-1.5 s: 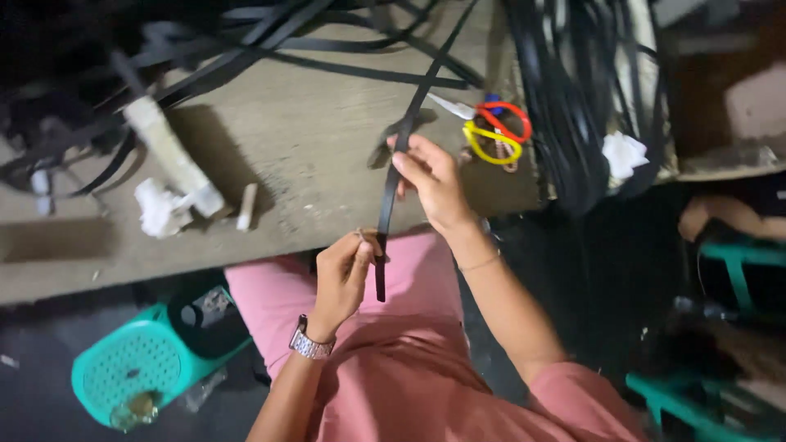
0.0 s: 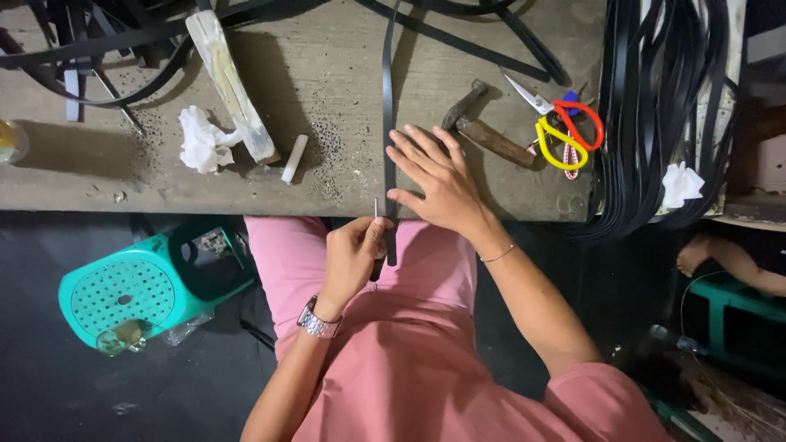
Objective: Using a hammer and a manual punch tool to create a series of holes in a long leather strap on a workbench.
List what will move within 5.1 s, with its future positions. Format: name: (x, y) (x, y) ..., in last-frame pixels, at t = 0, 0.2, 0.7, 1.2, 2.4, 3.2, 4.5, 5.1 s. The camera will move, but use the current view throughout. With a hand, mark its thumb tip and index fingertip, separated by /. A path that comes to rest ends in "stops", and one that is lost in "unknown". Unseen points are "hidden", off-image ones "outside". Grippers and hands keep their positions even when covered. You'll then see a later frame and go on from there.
thin metal hole punch: (376, 211) (370, 214) (342, 167) (305, 158) (308, 164) (309, 164) (333, 160) (366, 149)
long black leather strap: (388, 104) (388, 108) (385, 107) (380, 111) (371, 117) (408, 120) (376, 107) (381, 106)
left hand: (380, 220)/(394, 226) (380, 223)/(390, 226) (351, 166)/(356, 158) (305, 154)/(309, 143) (306, 158)/(313, 150) (308, 156)/(316, 149) (328, 154)/(339, 150) (369, 144)/(376, 147)
right hand: (383, 194)/(385, 149) (383, 208)/(385, 149) (379, 205)/(383, 141) (377, 217)/(381, 149) (414, 212)/(416, 216) (422, 230)/(412, 233) (382, 201)/(384, 159) (382, 204)/(386, 156)

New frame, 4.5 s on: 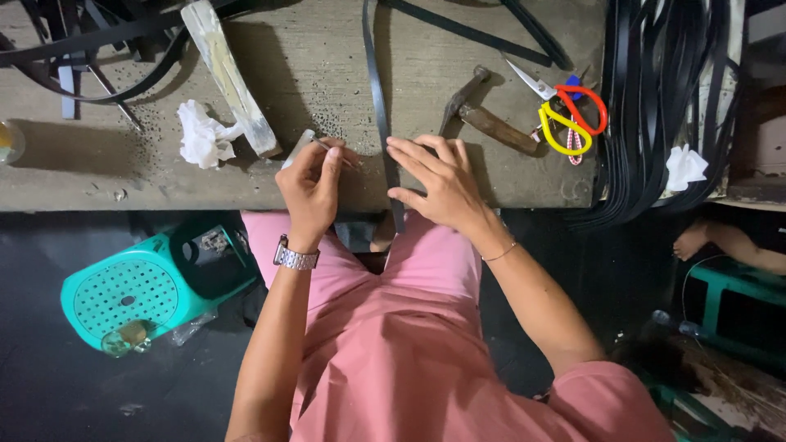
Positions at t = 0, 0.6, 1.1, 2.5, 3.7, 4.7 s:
claw hammer with wooden handle: (485, 122) (485, 122) (485, 122) (473, 171) (490, 115) (490, 115)
thin metal hole punch: (335, 151) (368, 139) (371, 135) (394, 148) (354, 126) (371, 133)
left hand: (331, 145)/(341, 141) (371, 134)/(379, 137) (374, 130)/(381, 131) (386, 151)/(394, 158) (355, 121)/(368, 130) (374, 132)/(382, 141)
right hand: (385, 191)/(387, 149) (386, 195)/(389, 146) (385, 193)/(389, 146) (461, 184)/(469, 163) (393, 185)/(392, 152) (390, 194)/(400, 160)

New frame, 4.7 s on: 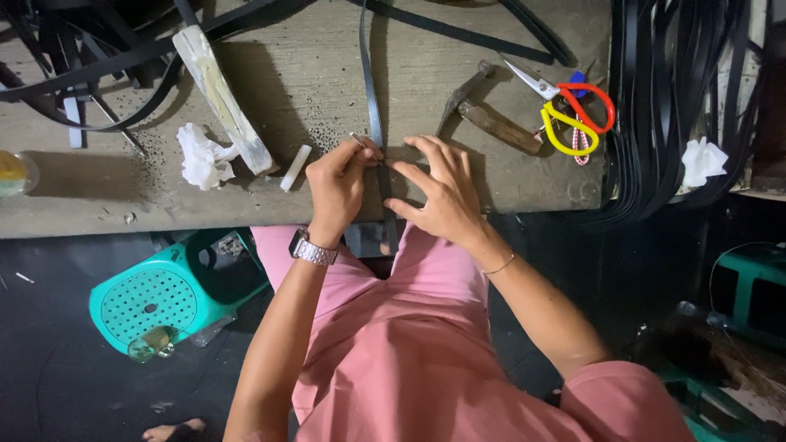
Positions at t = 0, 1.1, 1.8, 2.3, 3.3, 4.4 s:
claw hammer with wooden handle: (488, 119) (468, 179) (478, 125) (478, 125) (478, 125) (468, 168)
thin metal hole punch: (365, 146) (386, 153) (382, 161) (357, 157) (378, 162) (388, 170)
left hand: (368, 145)/(376, 153) (376, 157)/(385, 163) (381, 168)/(392, 175) (352, 148)/(366, 163) (376, 165)/(384, 169) (382, 175)/(390, 178)
right hand: (389, 204)/(397, 169) (461, 201)/(467, 191) (394, 182)/(396, 158) (394, 211)/(392, 180) (389, 215)/(403, 185) (478, 191)/(483, 200)

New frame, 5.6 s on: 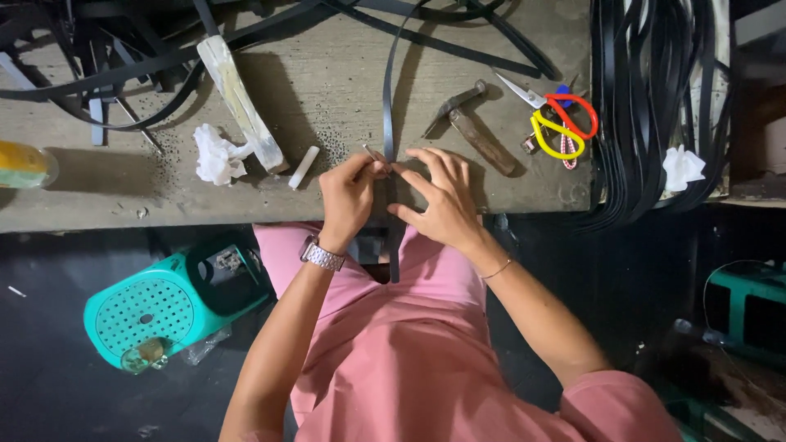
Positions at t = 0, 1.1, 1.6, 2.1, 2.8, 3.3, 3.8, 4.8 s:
claw hammer with wooden handle: (474, 134) (448, 182) (480, 161) (478, 141) (478, 141) (474, 138) (436, 182) (483, 128)
thin metal hole punch: (373, 156) (394, 170) (395, 167) (393, 167) (376, 158) (387, 165) (387, 169) (383, 161)
left hand: (378, 159)/(386, 166) (385, 174)/(395, 172) (386, 173)/(393, 173) (387, 172)/(391, 171) (379, 160)/(386, 167) (381, 172)/(387, 175) (380, 174)/(390, 176) (380, 165)/(386, 170)
right hand: (391, 208)/(393, 167) (447, 199)/(454, 179) (483, 179)/(484, 168) (388, 192)/(393, 149) (388, 209)/(391, 167) (470, 157)/(488, 132) (441, 202)/(450, 181) (384, 197)/(389, 161)

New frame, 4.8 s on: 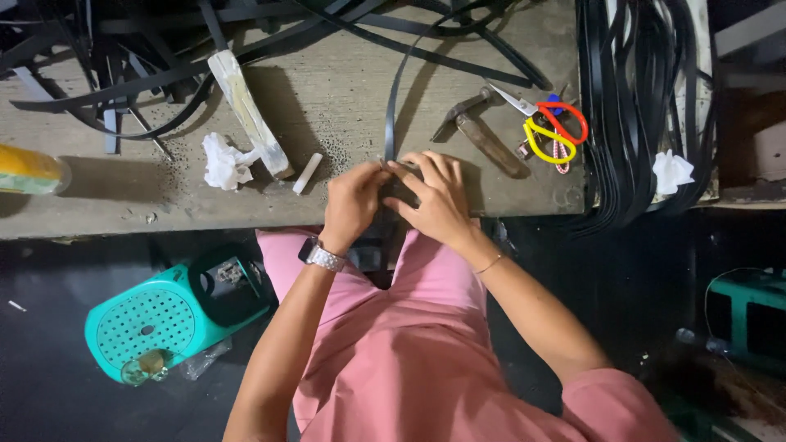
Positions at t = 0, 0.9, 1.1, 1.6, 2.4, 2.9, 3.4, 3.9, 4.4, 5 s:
claw hammer with wooden handle: (480, 136) (480, 136) (480, 136) (480, 136) (479, 186) (473, 137) stops
thin metal hole punch: (383, 166) (375, 157) (376, 156) (388, 166) (391, 168) (391, 165) (350, 150) (369, 157) (358, 155) (371, 158)
left hand: (380, 170)/(386, 173) (379, 161)/(385, 166) (377, 160)/(383, 163) (382, 173)/(390, 174) (380, 173)/(391, 174) (383, 172)/(389, 171) (351, 148)/(360, 156) (375, 162)/(378, 163) (365, 157)/(371, 158) (374, 163)/(378, 165)
right hand: (385, 201)/(389, 166) (390, 218)/(389, 169) (390, 218)/(388, 170) (446, 164)/(458, 140) (470, 201)/(477, 187) (468, 158)/(483, 133) (392, 199)/(396, 169) (393, 204)/(397, 156) (392, 213)/(389, 171) (394, 216)/(388, 165)

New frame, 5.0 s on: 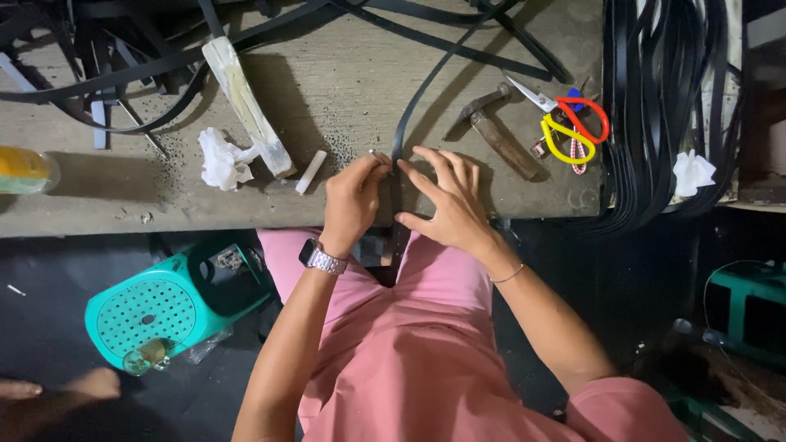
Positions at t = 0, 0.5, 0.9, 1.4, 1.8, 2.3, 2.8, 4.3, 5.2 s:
claw hammer with wooden handle: (496, 138) (496, 138) (496, 138) (496, 138) (485, 174) (454, 188) (497, 139) (497, 139) (495, 132)
thin metal hole punch: (379, 158) (383, 160) (386, 159) (396, 167) (402, 165) (400, 168) (400, 167) (382, 159) (392, 161)
left hand: (382, 164)/(387, 166) (385, 162)/(394, 163) (384, 163)/(394, 161) (391, 171)/(396, 172) (396, 170)/(397, 172) (390, 173)/(396, 180) (396, 173)/(398, 174) (378, 165)/(390, 166) (386, 169)/(395, 170)
right hand: (402, 218)/(397, 165) (401, 219)/(397, 167) (401, 220)/(398, 171) (478, 149)/(511, 116) (475, 195)/(486, 192) (456, 206)/(464, 197) (414, 183)/(416, 149) (394, 211)/(397, 169) (488, 149)/(500, 141)

